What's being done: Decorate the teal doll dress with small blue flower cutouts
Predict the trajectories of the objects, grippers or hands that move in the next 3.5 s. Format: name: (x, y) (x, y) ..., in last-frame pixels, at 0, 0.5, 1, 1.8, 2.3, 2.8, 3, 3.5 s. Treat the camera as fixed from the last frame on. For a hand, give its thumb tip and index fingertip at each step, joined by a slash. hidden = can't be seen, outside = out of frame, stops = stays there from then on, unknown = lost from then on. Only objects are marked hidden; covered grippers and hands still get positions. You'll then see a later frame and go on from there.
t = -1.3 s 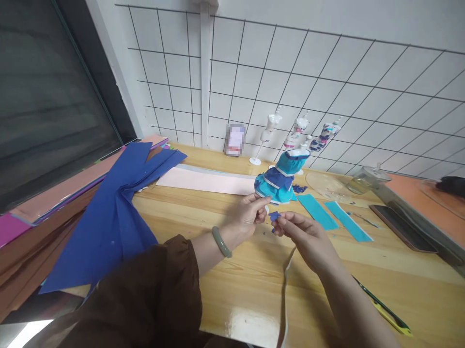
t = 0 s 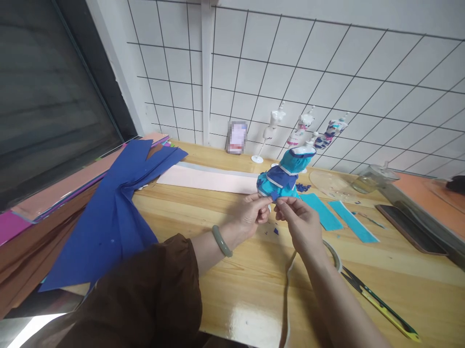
left hand: (275, 200)/(267, 207) (275, 201)/(265, 208) (276, 199)/(267, 206) (272, 195)/(264, 207) (276, 197)/(267, 205) (281, 206)/(276, 210) (284, 210)/(282, 210) (287, 212)/(284, 207)
right hand: (279, 200)/(277, 203) (279, 203)/(280, 202) (280, 206)/(273, 197) (285, 210)/(281, 196) (292, 207)/(291, 196) (315, 202)/(313, 195) (334, 186)/(333, 177) (313, 136)/(307, 133)

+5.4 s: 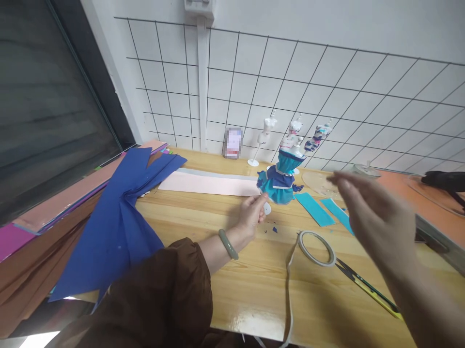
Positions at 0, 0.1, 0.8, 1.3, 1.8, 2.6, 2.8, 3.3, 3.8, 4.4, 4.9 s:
small blue flower cutout: hidden hidden hidden hidden hidden hidden hidden (245, 224) (245, 224) (254, 220) (262, 215)
left hand: (269, 194)/(265, 205) (271, 195)/(265, 205) (275, 199)/(271, 202) (262, 195)/(260, 206) (268, 193)/(261, 202) (268, 194)/(260, 202) (268, 194)/(260, 201) (264, 192)/(262, 201) (255, 187)/(262, 198) (256, 191)/(263, 199) (259, 195)/(261, 203)

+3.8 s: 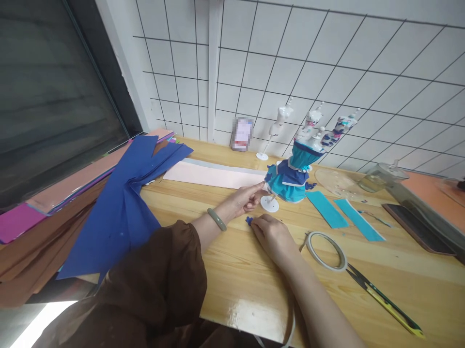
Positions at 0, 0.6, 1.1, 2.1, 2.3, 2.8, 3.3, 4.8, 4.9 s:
small blue flower cutout: (250, 220) (260, 217) (269, 212) (258, 234) stops
roll of white tape: (327, 251) (327, 251) (327, 251) (327, 251) (327, 251) (327, 251) (327, 251) (337, 256) (341, 256)
left hand: (263, 182)/(270, 194) (265, 186)/(271, 196) (267, 191)/(269, 199) (273, 199)/(274, 203) (274, 198)/(277, 202) (277, 192)/(279, 201) (279, 194)/(274, 202) (302, 268)/(296, 264) (304, 269)/(296, 267)
right hand: (254, 224)/(250, 228) (262, 216)/(262, 222) (273, 213)/(271, 220) (272, 220)/(275, 231) (285, 210)/(282, 212) (294, 207)/(291, 208) (292, 207)/(289, 208) (334, 274)/(330, 271) (337, 272)/(336, 272)

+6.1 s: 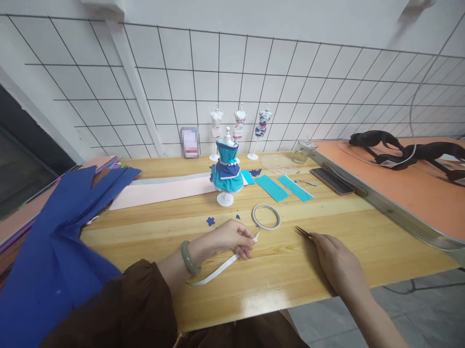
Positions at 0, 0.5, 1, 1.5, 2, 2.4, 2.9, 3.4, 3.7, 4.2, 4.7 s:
small black thread snips: (307, 235) (279, 247) (264, 249) (275, 247) (273, 247) (273, 248) (273, 245) (264, 244) (264, 244) (264, 245) (292, 236)
left hand: (260, 245)/(255, 246) (263, 245)/(258, 244) (264, 247)/(259, 245) (265, 244)/(258, 237) (259, 246)/(263, 243) (264, 242)/(261, 242) (256, 239)/(259, 236) (255, 248)/(262, 241) (253, 248)/(262, 241) (253, 249)/(262, 238) (252, 248)/(261, 232)
right hand: (316, 244)/(308, 237) (266, 247)/(267, 243) (263, 252)/(260, 245) (268, 248)/(264, 244) (267, 249)/(263, 244) (268, 249)/(261, 241) (272, 250)/(271, 252) (266, 248)/(263, 252) (265, 246)/(266, 254) (265, 249)/(264, 253) (288, 241)/(291, 239)

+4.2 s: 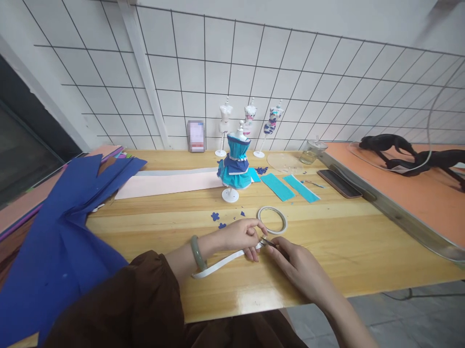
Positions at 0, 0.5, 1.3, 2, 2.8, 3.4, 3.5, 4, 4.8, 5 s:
small black thread snips: (270, 244) (298, 237) hidden hidden (291, 234) stops
left hand: (257, 247)/(268, 237) (257, 245)/(266, 231) (259, 239)/(268, 229) (236, 199)/(235, 196) (231, 189)/(230, 196) stops
right hand: (271, 247)/(268, 251) (293, 241)/(296, 239) (270, 227)/(266, 234) (262, 218)/(260, 224) (240, 190)/(236, 192) stops

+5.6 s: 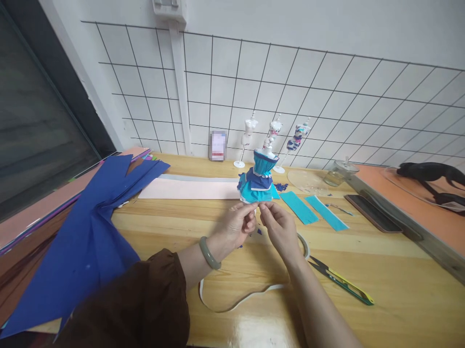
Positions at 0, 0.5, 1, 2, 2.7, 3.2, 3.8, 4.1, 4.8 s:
small blue flower cutout: (240, 246) (240, 246) (240, 246) (240, 246) (243, 237) (273, 206) (262, 200) (263, 200) (257, 201)
left hand: (257, 204)/(253, 212) (257, 205)/(253, 213) (255, 205)/(252, 214) (255, 202)/(253, 206) (254, 203)/(256, 204) (257, 207)/(260, 201) (256, 205)/(256, 211) stops
right hand: (261, 205)/(257, 209) (259, 206)/(256, 209) (259, 204)/(259, 210) (248, 243)/(248, 249) (250, 237)/(251, 243) (278, 210)/(276, 209) (268, 204)/(266, 203) (271, 203)/(269, 203) (266, 211)/(263, 207)

